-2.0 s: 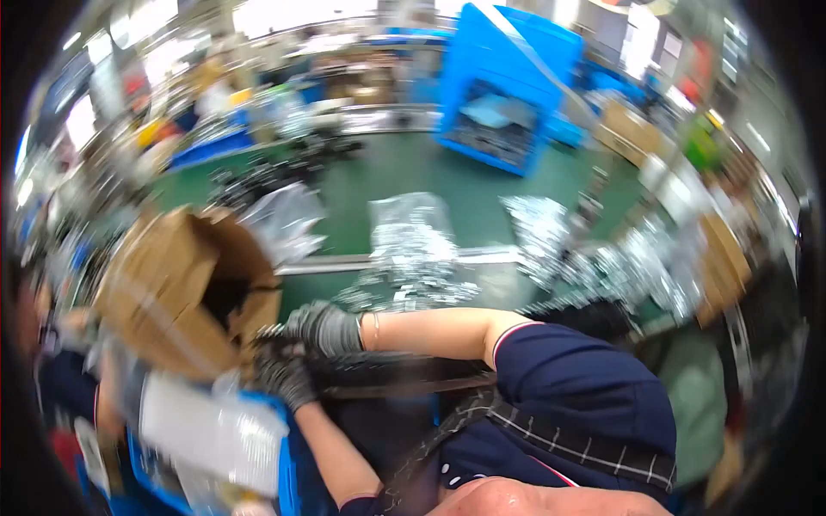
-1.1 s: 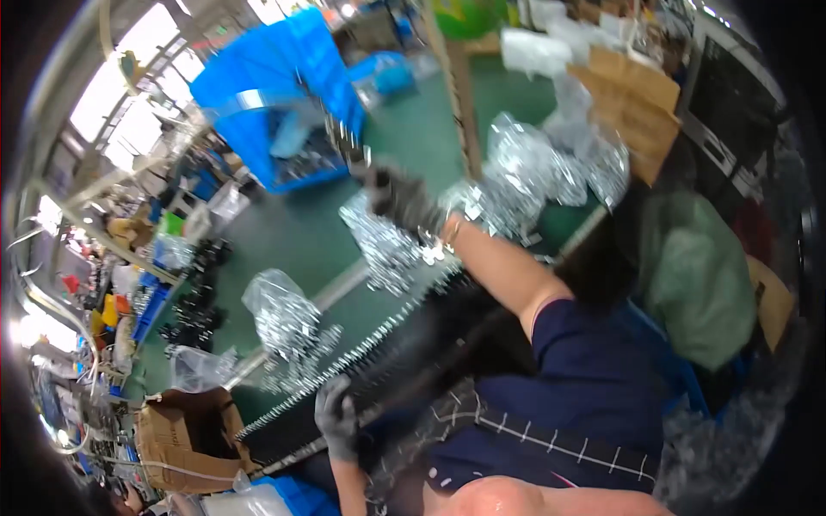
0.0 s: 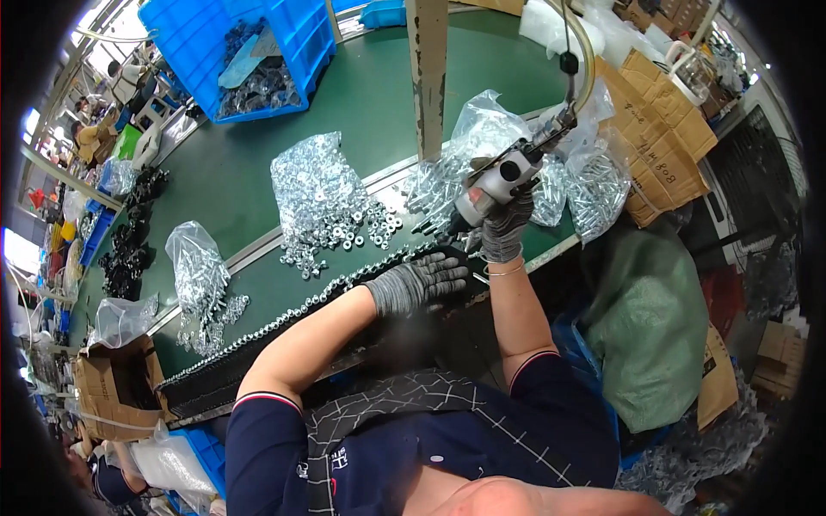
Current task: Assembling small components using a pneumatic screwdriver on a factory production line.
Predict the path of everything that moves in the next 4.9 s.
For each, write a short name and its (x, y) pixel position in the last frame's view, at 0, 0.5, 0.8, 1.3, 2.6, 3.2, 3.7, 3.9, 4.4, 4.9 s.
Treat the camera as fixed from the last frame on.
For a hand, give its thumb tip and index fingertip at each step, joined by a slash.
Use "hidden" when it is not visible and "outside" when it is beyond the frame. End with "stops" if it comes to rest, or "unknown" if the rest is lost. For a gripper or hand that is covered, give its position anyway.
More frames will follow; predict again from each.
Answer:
silver pneumatic screwdriver: (497, 184) (508, 190) (494, 180) (503, 184) (473, 193) (440, 202) (435, 211) (445, 204) (434, 216) (423, 176)
left hand: (440, 305)/(464, 281) (443, 301)/(467, 280) (445, 303)/(472, 284) (450, 300)/(472, 287) (457, 300)/(478, 279) (464, 300)/(483, 276) (424, 324)/(447, 299) unknown
right hand: (497, 193)/(509, 162) (523, 193)/(515, 159) (469, 191)/(494, 154) (476, 189)/(495, 158) (444, 201)/(472, 160) (456, 204)/(451, 169) (423, 217)/(439, 182) (428, 210)/(445, 171) (419, 225)/(431, 182) (409, 190)/(409, 173)

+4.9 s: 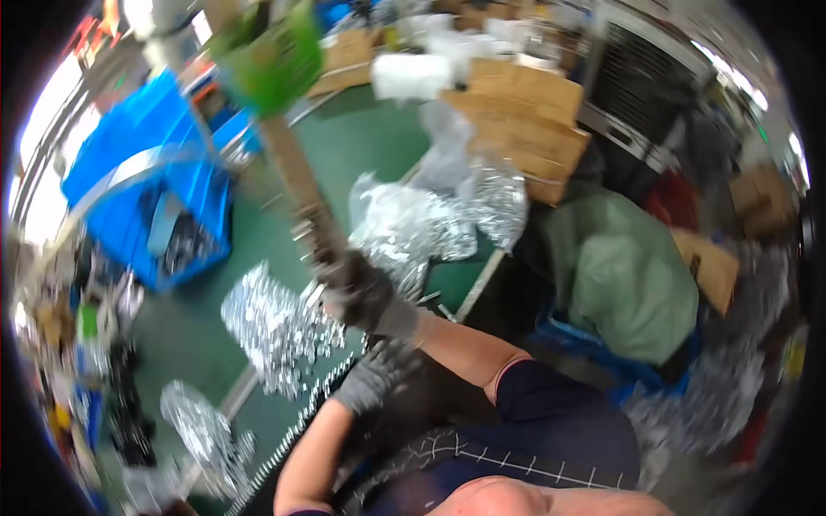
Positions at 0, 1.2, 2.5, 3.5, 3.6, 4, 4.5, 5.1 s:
silver pneumatic screwdriver: (343, 273) (358, 283) (347, 312) (330, 330) (338, 321) (342, 317) (335, 340) (309, 350)
left hand: (409, 389)/(422, 363) (398, 397)/(412, 370) (399, 387)/(407, 366) (396, 400)/(403, 375) stops
right hand: (338, 289)/(332, 275) (347, 299)/(342, 264) (334, 331)/(331, 293) (334, 326)/(319, 299) (347, 310)/(321, 298) (340, 322)/(323, 304) (315, 359)/(316, 321) (320, 354)/(304, 322)

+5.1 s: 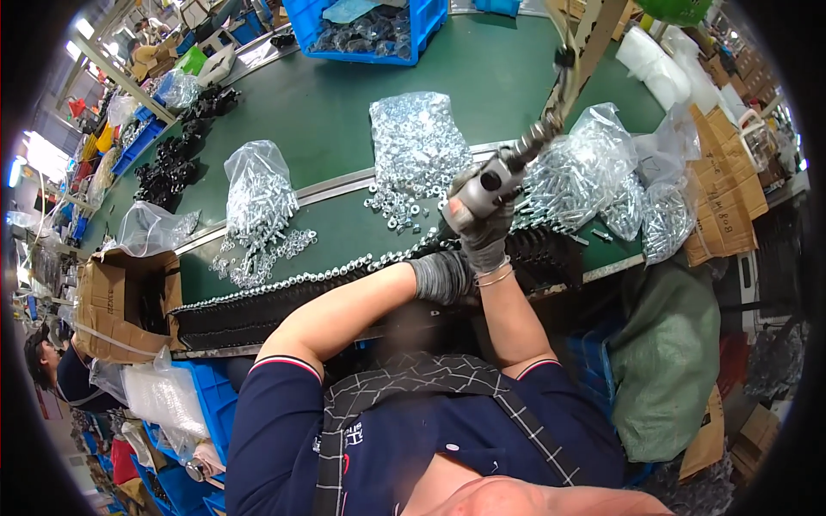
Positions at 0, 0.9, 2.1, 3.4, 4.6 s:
silver pneumatic screwdriver: (480, 193) (468, 184) (474, 202) (416, 220) (388, 220)
left hand: (480, 304)/(502, 288) (480, 303)/(503, 288) (442, 314)/(470, 301) (451, 306)/(468, 289) (417, 322)/(441, 308)
right hand: (496, 205)/(492, 167) (469, 186)/(472, 155) (458, 212)/(474, 176) (395, 229)/(410, 192) (364, 232)/(382, 193)

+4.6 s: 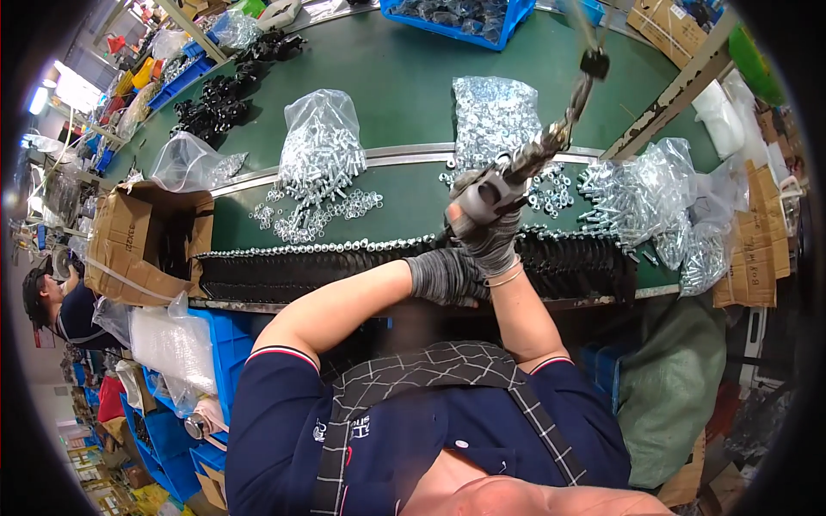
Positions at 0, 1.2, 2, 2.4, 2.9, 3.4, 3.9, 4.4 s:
silver pneumatic screwdriver: (480, 203) (456, 210) (454, 207) (433, 208) (415, 208) (407, 208) (420, 202) (401, 201)
left hand: (471, 309)/(496, 299) (453, 309)/(483, 292) (432, 309)/(460, 297) (432, 308)/(459, 297) (418, 310)/(446, 293) (418, 304)/(442, 284) (397, 300)/(425, 286) (392, 305)/(419, 290)
right hand: (453, 209)/(479, 174) (421, 217)/(444, 179) (428, 207)/(451, 173) (411, 213)/(438, 180) (394, 215)/(412, 181) (370, 219)/(395, 182) (387, 215)/(399, 178) (394, 207)/(397, 171)

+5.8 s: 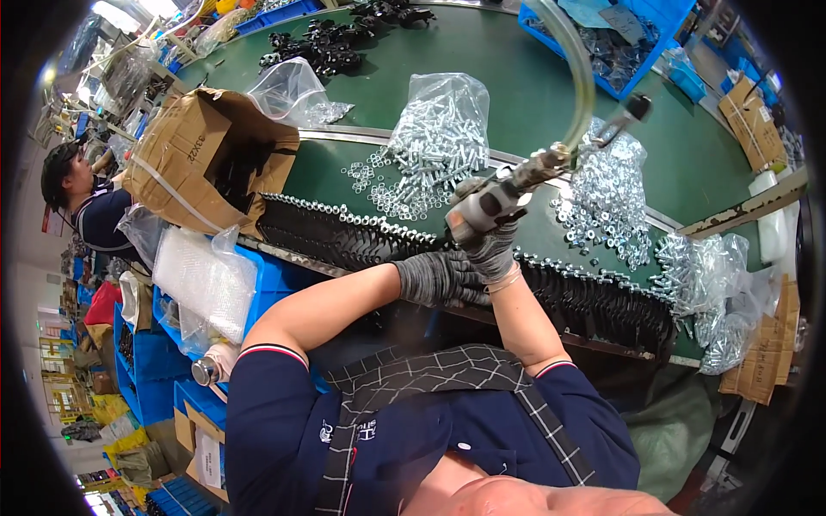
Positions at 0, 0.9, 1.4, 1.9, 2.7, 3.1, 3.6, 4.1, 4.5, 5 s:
silver pneumatic screwdriver: (481, 210) (479, 209) (454, 199) (421, 198) (402, 190) (388, 188) (392, 190) (413, 176) (400, 185) (402, 172)
left hand: (461, 306)/(491, 300) (441, 299)/(469, 289) (425, 295)/(451, 287) (407, 291)/(434, 282) (393, 287)/(420, 282) (391, 289)/(416, 282) (385, 285)/(409, 278) (385, 281)/(410, 276) (388, 284)/(413, 277) (364, 277)/(388, 269)
right hand: (472, 209)/(479, 182) (449, 209)/(462, 177) (411, 207)/(438, 169) (414, 204)/(420, 172) (376, 204)/(395, 168) (380, 196)/(390, 164) (368, 201)/(391, 166) (376, 184)/(410, 145) (380, 193)/(397, 159) (369, 184)/(400, 139)

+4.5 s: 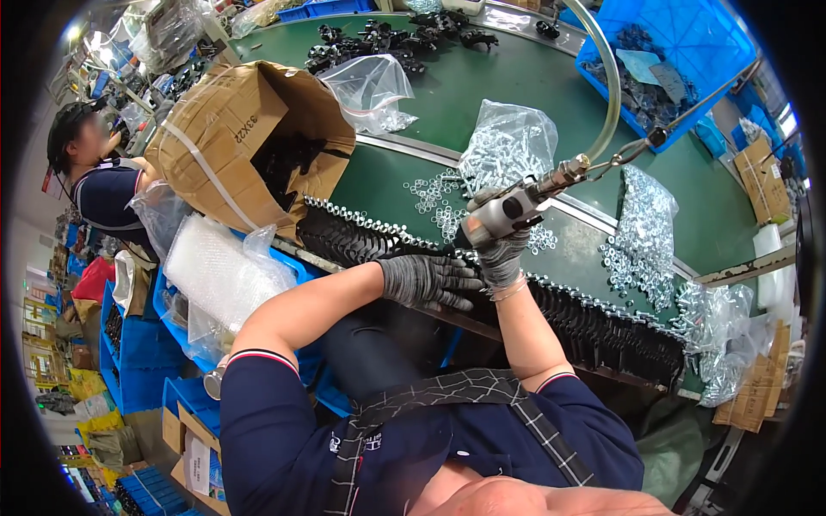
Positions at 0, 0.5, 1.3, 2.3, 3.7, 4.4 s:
silver pneumatic screwdriver: (498, 215) (519, 206) (506, 222) (487, 206) (420, 200) (425, 194)
left hand: (444, 309)/(472, 304) (418, 298)/(445, 293) (424, 300)/(452, 298) (433, 304)/(461, 294) (417, 297)/(447, 287) (400, 290)/(428, 278)
right hand: (480, 221)/(496, 188) (487, 212)/(517, 172) (474, 227)/(513, 189) (446, 214)/(474, 177) (397, 208)/(415, 169) (393, 198)/(409, 166)

